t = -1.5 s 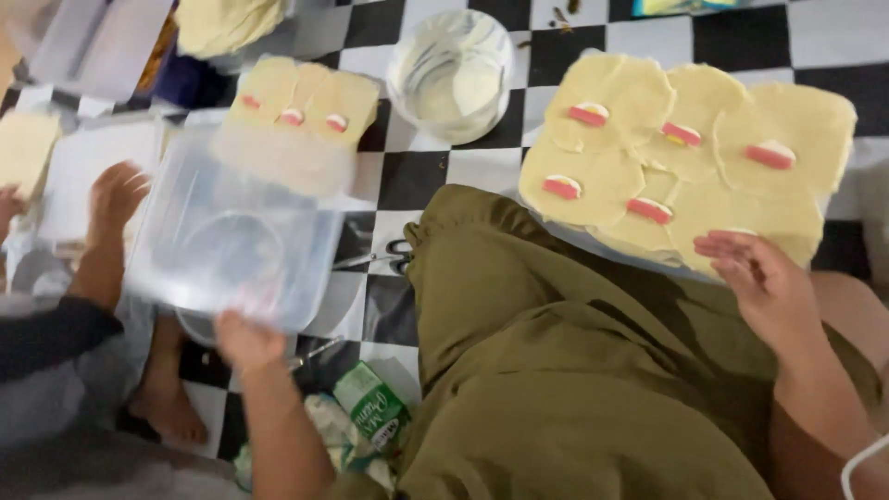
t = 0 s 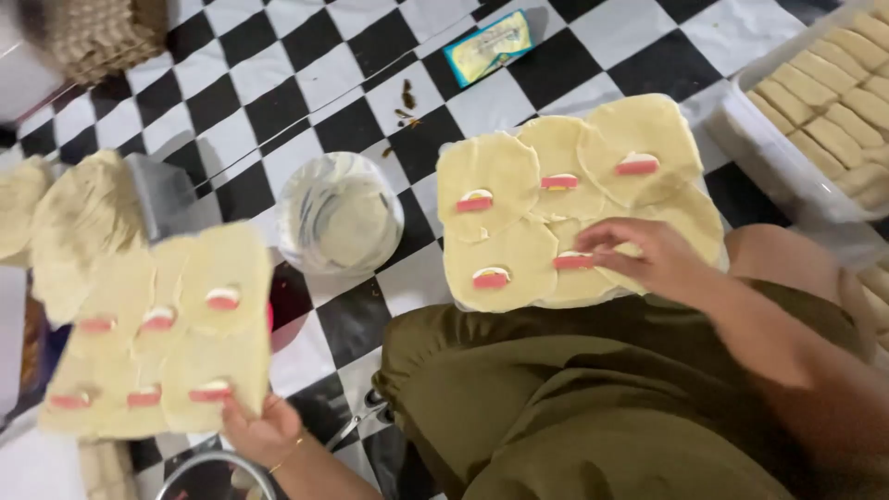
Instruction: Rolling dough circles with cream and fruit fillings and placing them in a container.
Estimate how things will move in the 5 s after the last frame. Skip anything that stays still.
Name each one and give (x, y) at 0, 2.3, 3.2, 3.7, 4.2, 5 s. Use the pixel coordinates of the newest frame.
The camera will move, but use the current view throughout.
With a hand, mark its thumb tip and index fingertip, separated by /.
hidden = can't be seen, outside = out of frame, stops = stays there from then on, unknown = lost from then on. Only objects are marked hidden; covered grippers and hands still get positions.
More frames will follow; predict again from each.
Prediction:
clear plastic cream tub: (342, 214) (329, 209) (327, 152) (377, 116) (389, 105) (399, 105)
metal spoon: hidden hidden (365, 190) hidden hidden (337, 58)
left hand: (272, 409)/(233, 408) (301, 240)/(317, 275) (328, 230)/(305, 236) (343, 224)/(317, 217) (346, 222)/(319, 209) (354, 223)/(342, 207)
right hand: (587, 258)/(575, 244) (699, 76)/(678, 92) (383, 191)/(390, 173) (383, 135)/(375, 132) (383, 92)/(347, 81) (398, 81)/(347, 50)

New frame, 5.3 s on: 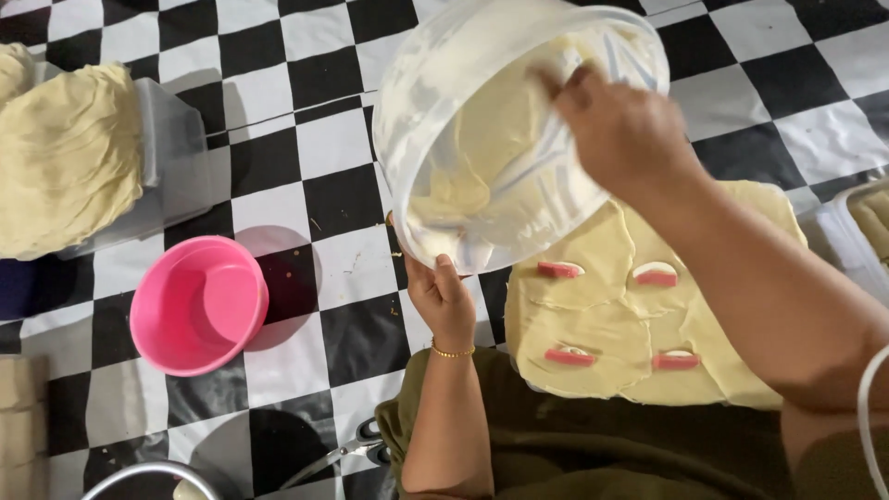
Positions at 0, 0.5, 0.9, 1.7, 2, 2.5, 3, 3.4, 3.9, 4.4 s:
clear plastic cream tub: (514, 132) (497, 128) (502, 133) (483, 133) (459, 131) (402, 138) (451, 135) (474, 135) (475, 132) (426, 126)
metal spoon: (533, 76) (522, 151) (518, 156) (488, 233) (507, 229) (596, 258) (540, 175) (480, 199) (465, 231) (714, 266)
left hand: (439, 256)/(398, 226) (436, 254)/(402, 231) (432, 256)/(400, 233) (433, 258)/(394, 239) (429, 250)/(384, 239) (397, 257)/(374, 240) (419, 255)/(385, 240) (429, 251)/(394, 232) (429, 248)/(396, 232) (420, 250)/(391, 229)
right hand: (579, 108)/(541, 59) (584, 168)/(556, 154) (595, 179)/(572, 158) (536, 247)/(518, 236) (559, 249)/(540, 236) (669, 282)/(640, 268) (606, 206)/(583, 183) (524, 221)/(520, 219) (522, 245)/(496, 237) (777, 311)/(748, 286)

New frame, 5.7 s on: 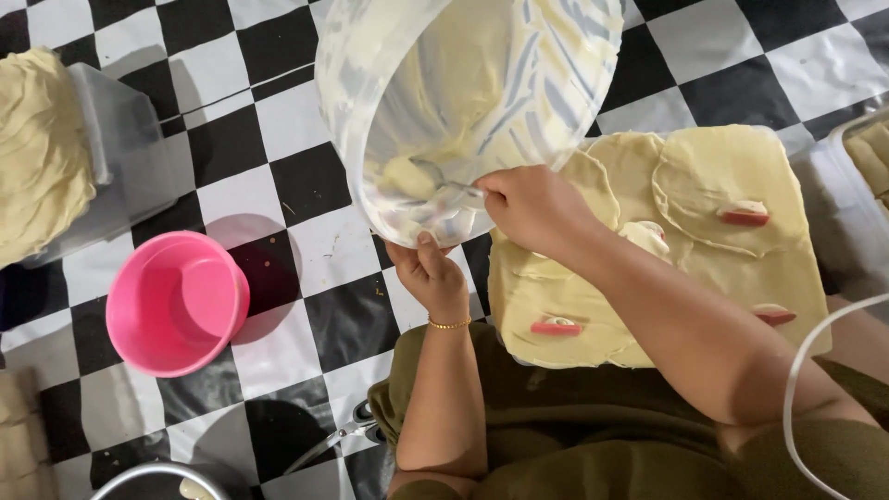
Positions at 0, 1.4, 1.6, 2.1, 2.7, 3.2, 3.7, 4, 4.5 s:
clear plastic cream tub: (465, 100) (412, 96) (408, 96) (466, 98) (463, 91) (406, 132) (425, 137) (433, 127) (455, 104)
metal spoon: (447, 183) (865, 212) (885, 165) (515, 124) (428, 200) (577, 299) (622, 315) (624, 238) (506, 98)
left hand: (418, 237)/(385, 220) (408, 230)/(370, 208) (407, 237)/(368, 214) (422, 235)/(384, 221) (421, 230)/(385, 213) (396, 232)/(361, 212) (405, 232)/(376, 210) (406, 228)/(374, 209) (419, 227)/(377, 213)
right hand: (492, 192)/(482, 195) outside outside (560, 157)/(559, 158) (480, 215)/(467, 209) (635, 324)/(617, 306) (689, 344)/(659, 322) (697, 266)/(670, 250) (541, 145)/(543, 135)

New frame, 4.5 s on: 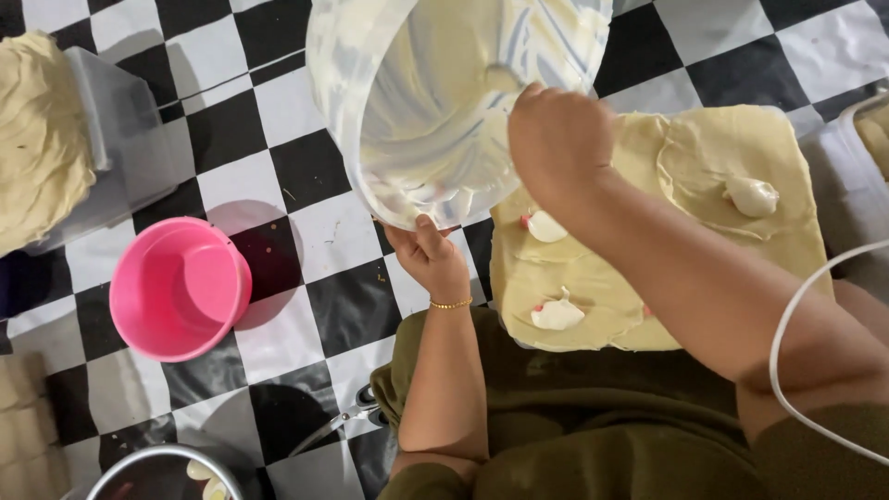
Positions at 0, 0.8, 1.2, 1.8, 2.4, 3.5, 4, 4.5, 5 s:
clear plastic cream tub: (456, 86) (472, 86) (476, 80) (465, 77) (415, 89) (460, 83) (489, 77) (514, 75) (474, 78)
metal spoon: (508, 81) (375, 145) (478, 91) (448, 190) (665, 249) (672, 111) (509, 98) (575, 14) (482, 142)
left hand: (419, 213)/(378, 198) (425, 216)/(380, 199) (429, 217)/(391, 198) (431, 216)/(391, 196) (413, 217)/(373, 205) (421, 216)/(387, 198) (419, 222)/(395, 189) (437, 221)/(385, 184) (425, 224)/(372, 200)
right hand: (543, 129)/(545, 119) (417, 191)/(393, 170) (540, 142)/(517, 121) (503, 211)/(482, 213) (742, 282)/(715, 263) (736, 159)/(724, 128) (603, 101)/(544, 84) (650, 80)/(628, 20) (519, 160)/(501, 147)

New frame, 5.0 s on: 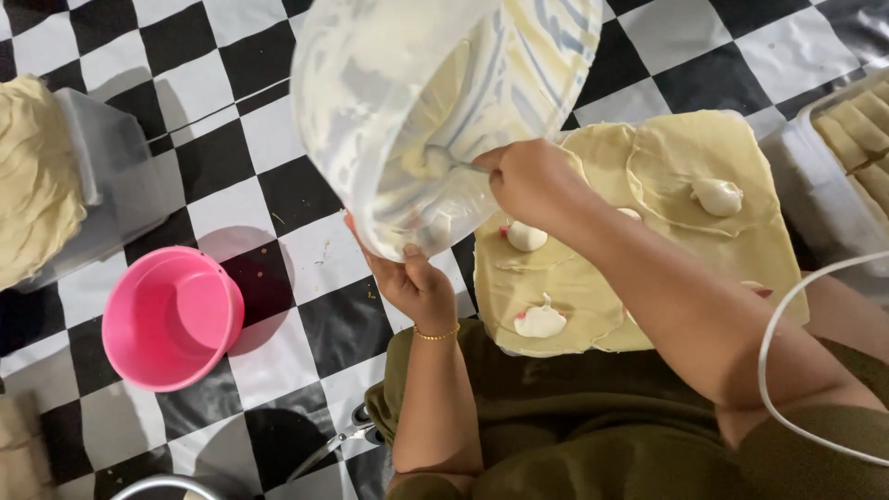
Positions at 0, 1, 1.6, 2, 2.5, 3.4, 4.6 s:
clear plastic cream tub: (442, 106) (452, 107) (434, 98) (423, 96) (363, 94) (379, 104) (386, 109)
metal spoon: (456, 164) (418, 214) (488, 193) (428, 232) (643, 229) (799, 184) (512, 224)
left hand: (404, 245)/(351, 226) (422, 244)/(387, 224) (425, 242)/(389, 227) (427, 237)/(388, 220) (384, 237)/(347, 222) (395, 243)/(355, 234) (400, 238)/(360, 223)
right hand: (492, 179)/(475, 168) (473, 235)/(453, 220) (537, 215)/(511, 203) (494, 247)/(461, 233) (727, 264)/(693, 237) (878, 246)/(852, 214) (599, 244)/(565, 229)

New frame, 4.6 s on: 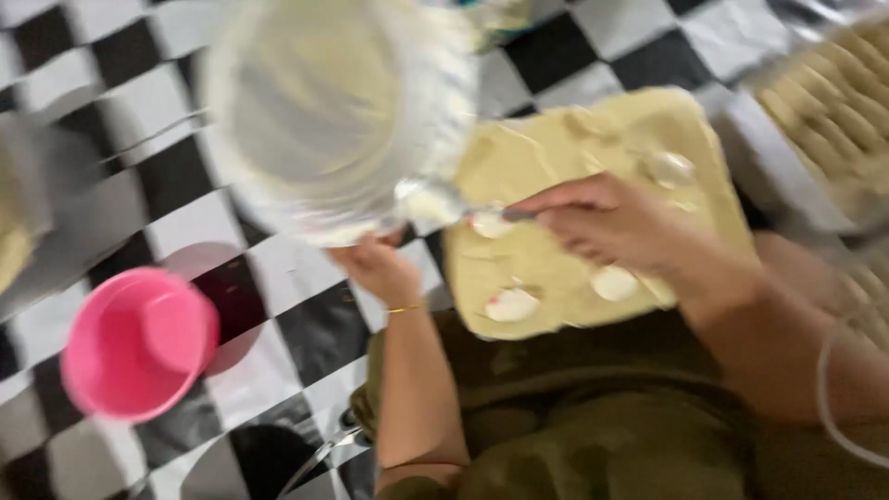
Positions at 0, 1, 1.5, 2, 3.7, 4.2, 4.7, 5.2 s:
clear plastic cream tub: (338, 108) (292, 160) (299, 158) (294, 158) (231, 399) (224, 415) stops
metal spoon: (465, 208) (769, 262) (746, 192) (749, 151) hidden hidden hidden hidden
left hand: (365, 235)/(324, 224) (355, 258)/(307, 247) (349, 255)/(301, 242) (341, 246)/(302, 240) (274, 459)/(263, 465) (291, 432)/(280, 437) (436, 198)/(429, 195) (471, 253)/(459, 243)
right hand: (548, 219)/(516, 209) (831, 307)/(805, 282) (822, 242)/(784, 217) (790, 193)/(776, 174) unknown

